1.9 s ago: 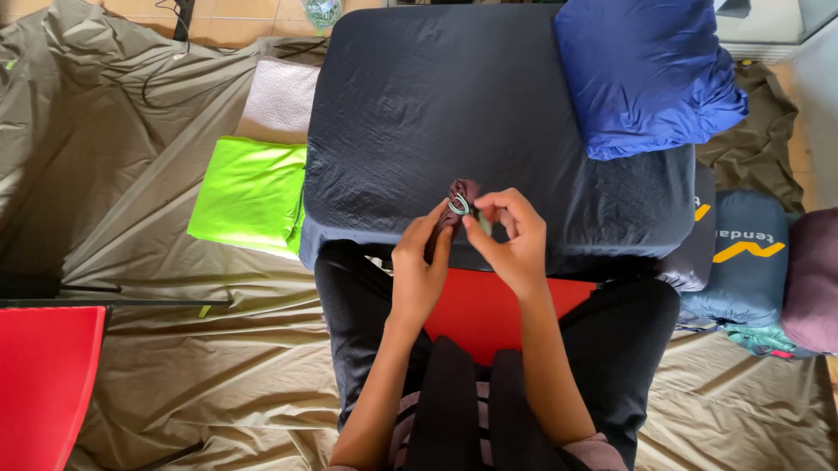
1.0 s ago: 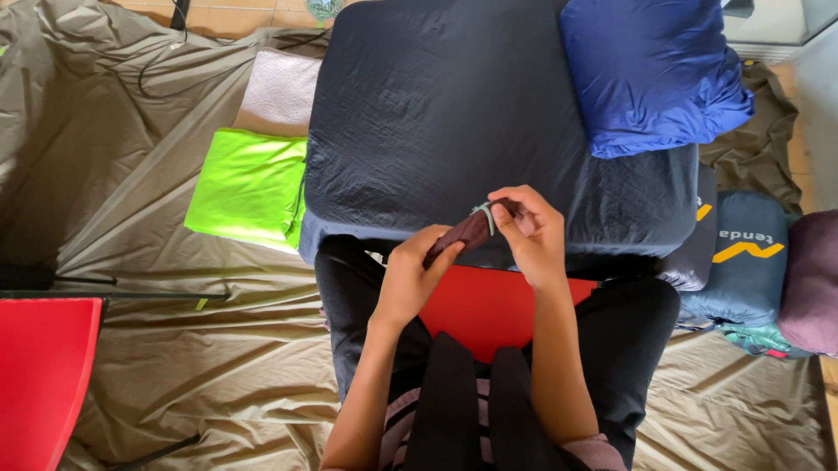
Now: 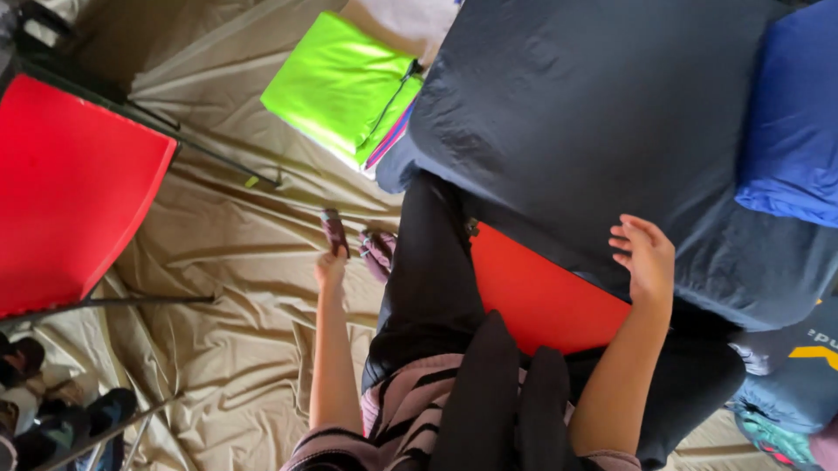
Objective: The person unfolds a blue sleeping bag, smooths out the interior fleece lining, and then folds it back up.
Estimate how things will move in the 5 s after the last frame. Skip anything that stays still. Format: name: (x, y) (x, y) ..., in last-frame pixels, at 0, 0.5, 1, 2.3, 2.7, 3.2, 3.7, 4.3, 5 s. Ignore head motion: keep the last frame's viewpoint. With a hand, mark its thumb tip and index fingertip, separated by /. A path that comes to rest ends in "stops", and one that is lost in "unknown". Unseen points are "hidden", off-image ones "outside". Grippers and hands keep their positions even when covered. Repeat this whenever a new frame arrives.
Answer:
small rolled maroon fabric bundle: (334, 232) (360, 266) (371, 261) hidden hidden hidden hidden hidden hidden
blue sleeping bag with pink zipper: (801, 118) (801, 118) (801, 118) (789, 117) (760, 117) (672, 125) (636, 112) (498, 93) (536, 123)
left hand: (345, 243)/(340, 256) (367, 277)/(361, 279) (373, 278)/(371, 272) (592, 180)/(607, 179) (619, 176)/(630, 176) (599, 160)/(559, 143) (562, 131)/(551, 106) (404, 101)/(374, 74) (484, 138)/(485, 110)
right hand: (625, 226)/(623, 219) (612, 233)/(612, 228) (607, 232)/(600, 226) outside (723, 186)/(765, 150) outside (766, 176)/outside (532, 140)/(563, 124) (733, 231)/(733, 223)

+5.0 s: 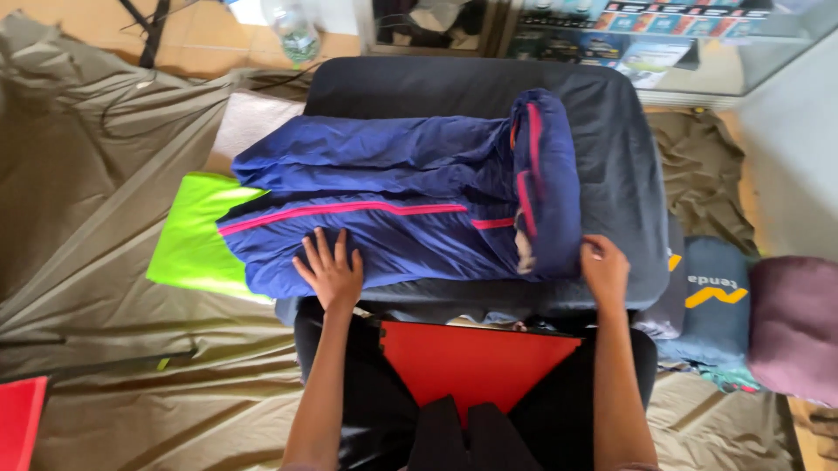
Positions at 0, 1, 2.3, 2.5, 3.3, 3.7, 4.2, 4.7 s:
blue sleeping bag with pink zipper: (412, 199) (445, 204) (481, 221) (481, 222) (473, 221) (465, 219) (466, 222) (478, 140)
left hand: (355, 252)/(343, 230) (353, 249)/(345, 228) (460, 218)/(462, 201) (496, 192)/(495, 179) (300, 170)/(272, 163) (284, 147)/(272, 164) (296, 150)/(299, 162) (301, 18)/(313, 11)
right hand: (584, 244)/(581, 237) (609, 225)/(646, 223) (594, 177)/(625, 160) (590, 179)/(620, 162) (588, 179)/(614, 161) (630, 187)/(663, 190) (613, 165)/(614, 182) (678, 41)/(674, 48)

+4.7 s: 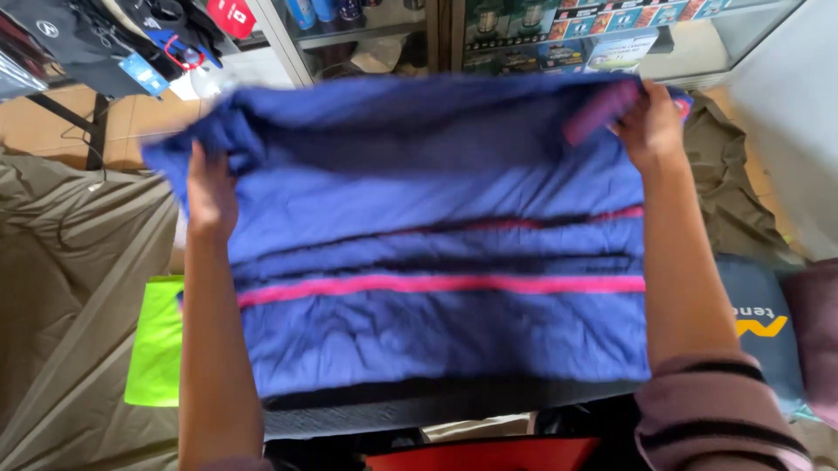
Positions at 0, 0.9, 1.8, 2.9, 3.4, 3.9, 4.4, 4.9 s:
blue sleeping bag with pink zipper: (432, 235) (439, 232) (441, 291) (443, 280) (444, 280) (439, 284) (433, 294) (437, 294)
left hand: (196, 145)/(214, 127) (306, 305)/(295, 279) (422, 384)/(411, 359) (258, 382)/(230, 372) (409, 368)/(401, 337) (343, 377)/(337, 354) (353, 380)/(341, 356) (351, 378)/(339, 358)
right hand: (644, 80)/(641, 88) (588, 276)/(582, 238) (438, 384)/(439, 354) (609, 363)/(628, 335) (458, 370)/(463, 340) (655, 365)/(728, 371) (412, 369)/(417, 360) (506, 374)/(491, 354)

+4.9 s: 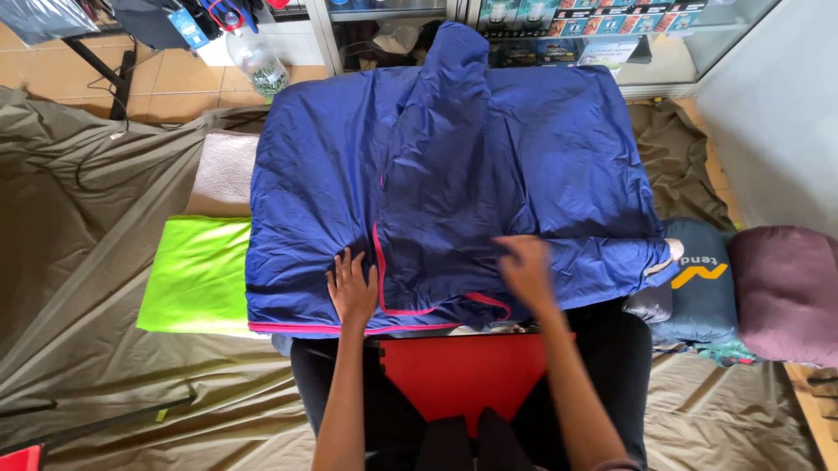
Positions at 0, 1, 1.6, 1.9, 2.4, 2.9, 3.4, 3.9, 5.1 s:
blue sleeping bag with pink zipper: (452, 196) (456, 196) (454, 200) (446, 203) (441, 196) (408, 195) stops
left hand: (374, 268)/(363, 254) (281, 240)/(291, 235) (280, 293)/(275, 283) (355, 276)/(356, 272) (356, 273)/(355, 268) (422, 284)/(424, 267) (448, 272)/(449, 264) (448, 277)/(449, 273) (445, 282)/(434, 266)
right hand: (504, 260)/(494, 242) (563, 265)/(567, 247) (585, 266)/(594, 251) (665, 265)/(685, 285) (582, 247)/(599, 250) (461, 276)/(476, 256) (462, 279)/(466, 255) (464, 283)/(457, 270) (511, 263)/(504, 265)

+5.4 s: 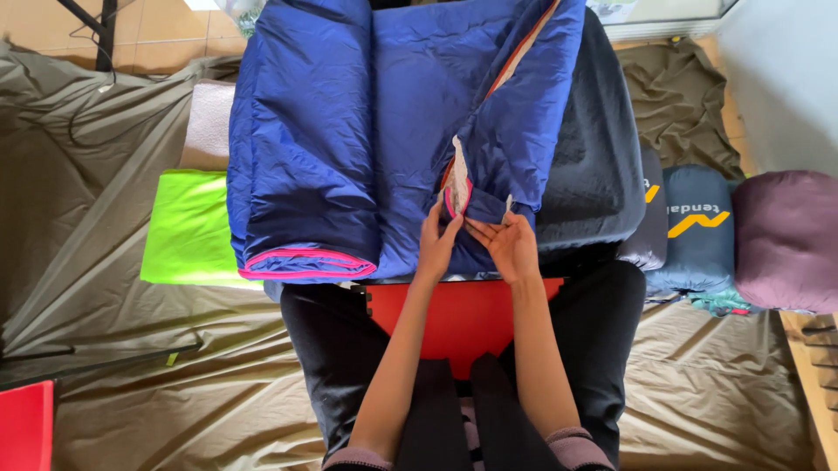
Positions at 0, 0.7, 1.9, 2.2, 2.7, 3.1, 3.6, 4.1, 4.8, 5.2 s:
blue sleeping bag with pink zipper: (393, 141) (405, 132) (403, 133) (403, 134) (406, 135) (410, 134) (421, 134) stops
left hand: (462, 212)/(445, 197) (519, 193)/(520, 177) (519, 200)/(517, 189) (530, 193)/(519, 187) (532, 197)/(528, 198) (536, 203)/(531, 205) (523, 216)/(520, 220) (518, 213)/(515, 216) (477, 223)/(473, 224) (439, 229)/(436, 233)
right hand: (508, 213)/(501, 219) (539, 177)/(538, 158) (552, 193)/(520, 176) (554, 190)/(523, 167) (528, 181)/(542, 179) (553, 165)/(564, 170) (663, 101)/(671, 125) (533, 192)/(534, 201) (553, 165)/(553, 174) (528, 185)/(531, 200)

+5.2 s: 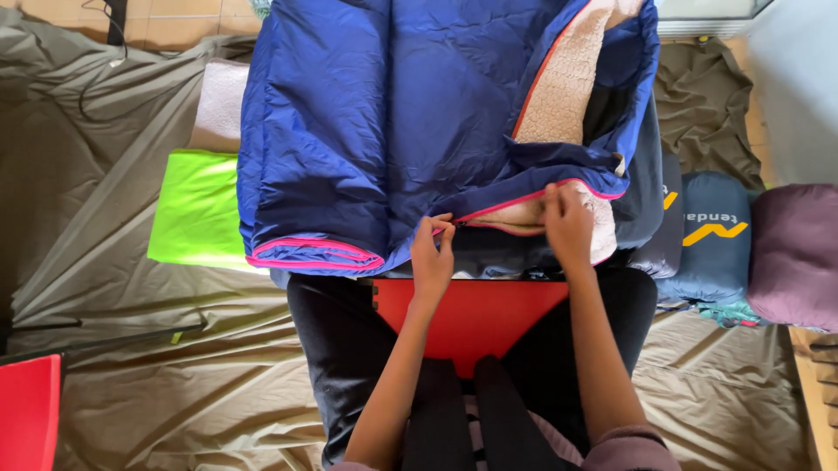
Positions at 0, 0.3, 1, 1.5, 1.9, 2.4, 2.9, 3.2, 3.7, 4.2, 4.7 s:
blue sleeping bag with pink zipper: (435, 124) (434, 125) (432, 132) (433, 131) (438, 127) (439, 124) (442, 129) (445, 124) (449, 127) (445, 132) (450, 137)
left hand: (453, 225)/(449, 229) (453, 226)/(450, 230) (419, 242)/(412, 251) (369, 257)/(363, 262) (329, 268)/(325, 271) (343, 204)/(288, 232) (377, 86)/(324, 78) (373, 170)/(346, 173) (295, 264)/(271, 267) (327, 243)/(318, 239) (320, 239)/(322, 255)
right hand: (545, 184)/(547, 199) (484, 215)/(485, 214) (478, 199)/(477, 217) (494, 199)/(493, 224) (511, 193)/(506, 210) (498, 204)/(501, 212) (495, 210)/(494, 217) (499, 208)/(494, 226) (498, 209)/(497, 224) (521, 193)/(507, 206) (352, 278)/(361, 246)

